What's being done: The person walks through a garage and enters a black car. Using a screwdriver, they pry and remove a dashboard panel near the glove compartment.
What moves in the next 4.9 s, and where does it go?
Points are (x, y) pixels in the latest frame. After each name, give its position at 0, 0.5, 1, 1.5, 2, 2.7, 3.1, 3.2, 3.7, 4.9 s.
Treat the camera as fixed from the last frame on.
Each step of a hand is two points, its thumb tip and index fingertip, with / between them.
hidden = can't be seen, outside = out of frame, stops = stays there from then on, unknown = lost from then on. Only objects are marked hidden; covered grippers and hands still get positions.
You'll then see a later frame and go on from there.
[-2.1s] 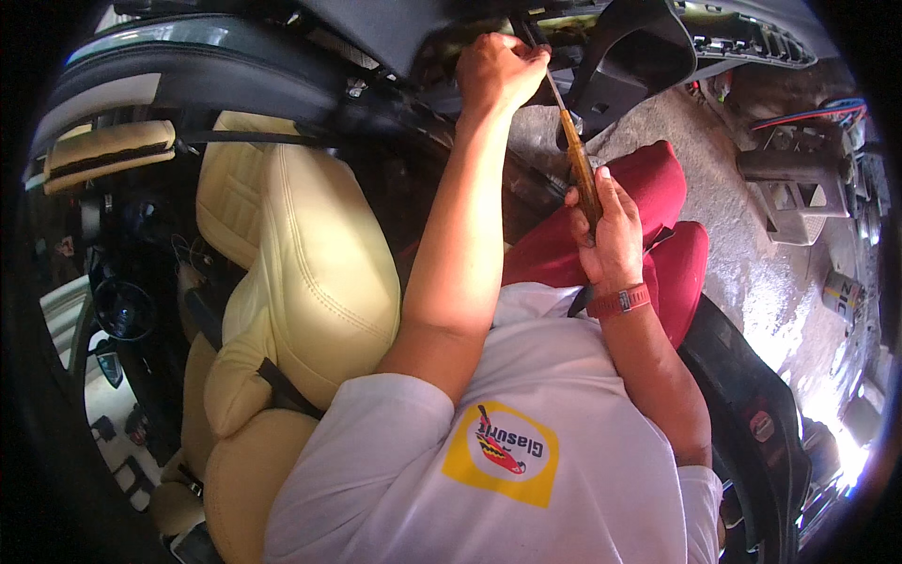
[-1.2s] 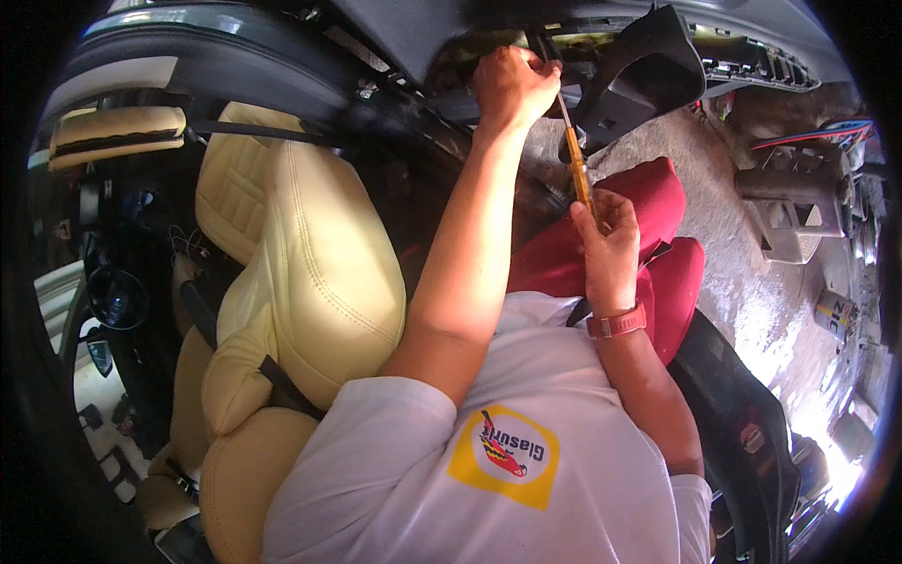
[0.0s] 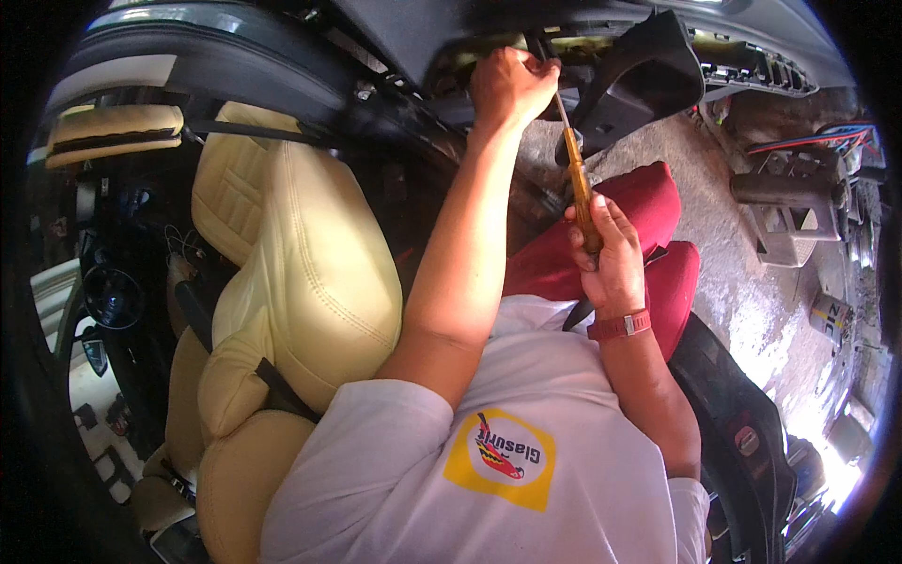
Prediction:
left hand: (556, 65)/(539, 72) (557, 67)/(538, 74) (557, 67)/(539, 76) (553, 66)/(535, 76) (553, 61)/(530, 73) (544, 58)/(517, 66) (537, 56)/(512, 69) (537, 55)/(510, 67) (524, 55)/(511, 61) (556, 64)/(531, 78)
right hand: (599, 200)/(586, 198) (593, 193)/(586, 193) (590, 184)/(585, 182) (581, 182)/(575, 183) (576, 183)/(569, 180) (573, 177)/(581, 172) (569, 183)/(582, 172) (574, 175)/(567, 172) (573, 177)/(575, 175) (584, 192)/(588, 182)

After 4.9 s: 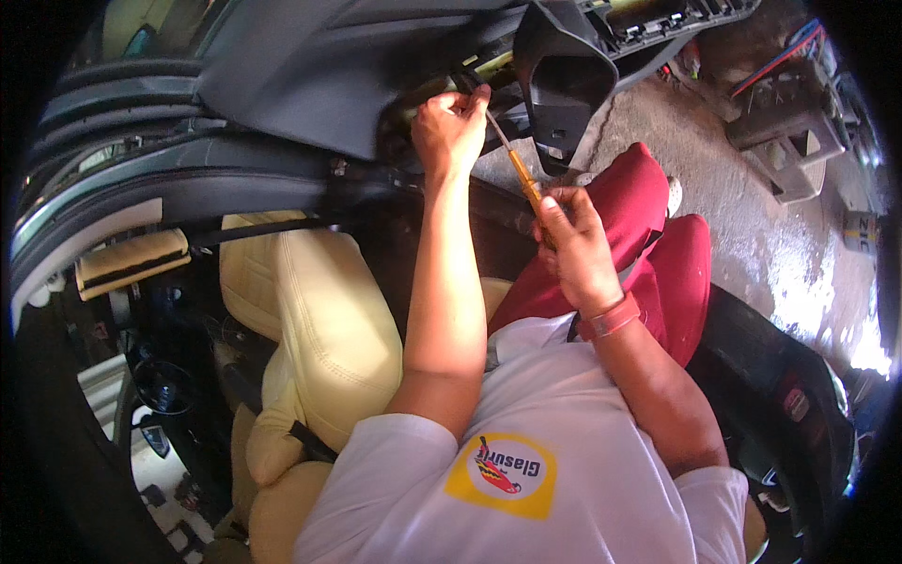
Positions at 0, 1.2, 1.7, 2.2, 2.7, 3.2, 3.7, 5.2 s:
amber-handled screwdriver: (520, 169) (509, 165) (571, 194) (732, 194) (686, 208) (693, 202) (712, 193) (665, 98)
left hand: (487, 91)/(473, 111) (402, 108)/(401, 91) (392, 99)/(388, 83) (468, 42)/(443, 7) outside outside outside outside
right hand: (545, 208)/(551, 195) (520, 202)/(542, 192) (596, 251)/(618, 216) (759, 281)/(757, 257) (718, 285)/(720, 254) (722, 287)/(734, 253) (723, 276)/(747, 245) (672, 163)/(682, 159)

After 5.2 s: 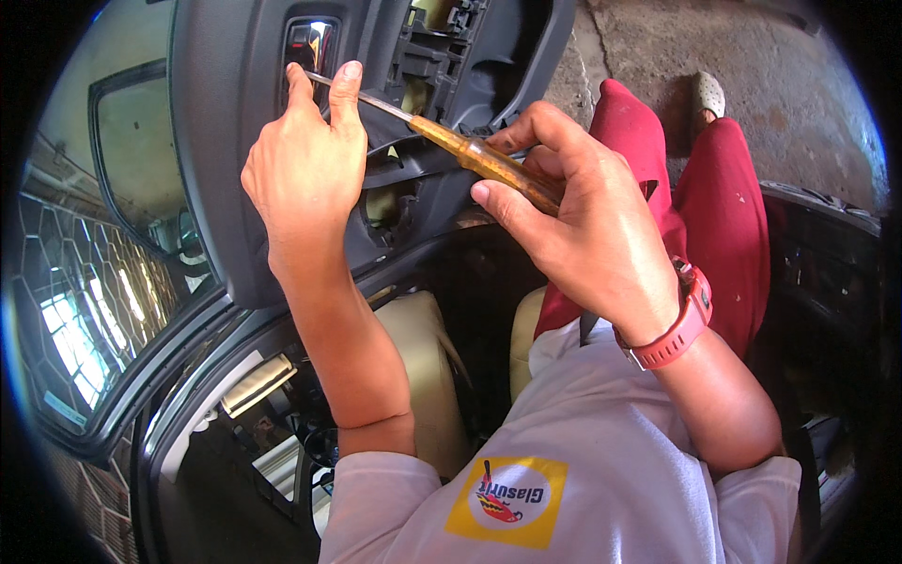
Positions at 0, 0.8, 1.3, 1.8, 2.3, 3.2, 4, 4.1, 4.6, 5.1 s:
amber-handled screwdriver: (437, 135) (415, 132) (386, 115) (390, 114) (395, 126) (375, 131) (384, 116) (407, 122) (354, 130) (358, 120)
left hand: (353, 68)/(290, 82) (337, 60)/(284, 74) (325, 156)/(349, 132) (355, 122)/(405, 82) (358, 125)/(398, 72) (364, 148)/(401, 92) (372, 123)/(413, 73) (381, 122)/(417, 75) (363, 134)/(402, 85) (374, 133)/(411, 90)
right hand: (493, 191)/(519, 163) (470, 187)/(493, 148) (475, 173)/(445, 111) (491, 210)/(475, 127) (481, 205)/(475, 135) (448, 226)/(455, 140) (447, 194)/(461, 131) (448, 198)/(463, 132) (416, 215)/(412, 137) (456, 198)/(444, 131)

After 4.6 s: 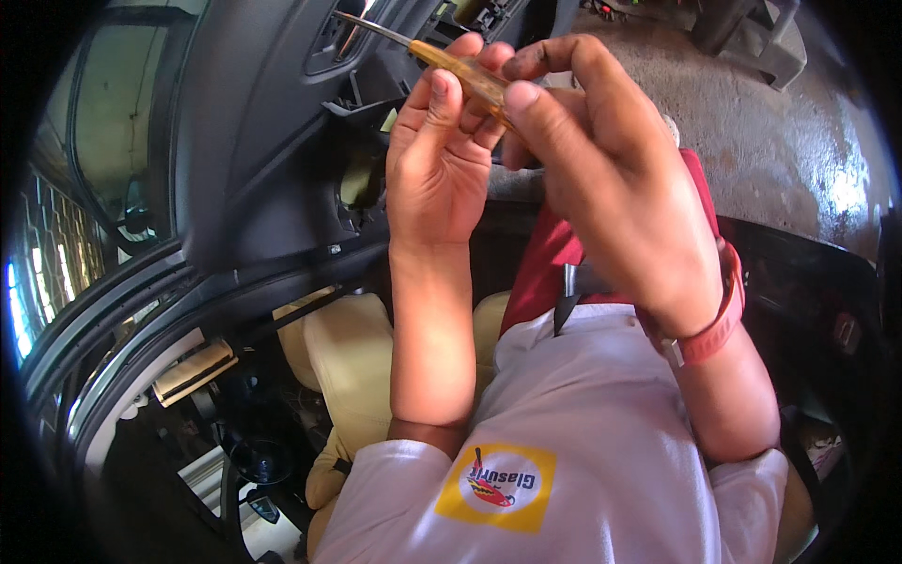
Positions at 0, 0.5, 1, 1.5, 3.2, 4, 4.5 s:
amber-handled screwdriver: (437, 58) (437, 53) (424, 59) (441, 64) (689, 123) (655, 103) (663, 79)
dark gray armrest trim panel: (364, 113) (364, 113) (364, 113) (364, 113) (454, 127) (494, 113) (498, 111)
left hand: (428, 71)/(467, 45) (442, 72)/(474, 52) (431, 70)/(466, 43) (431, 74)/(470, 51) (415, 135)/(398, 127) (413, 171)/(429, 159) (423, 186)/(430, 178)
right hand: (503, 134)/(519, 69) (521, 139)/(529, 80) (522, 141)/(527, 78) (503, 146)/(517, 77) (665, 142)/(661, 126) (621, 101)/(622, 97) (633, 59)/(638, 57)

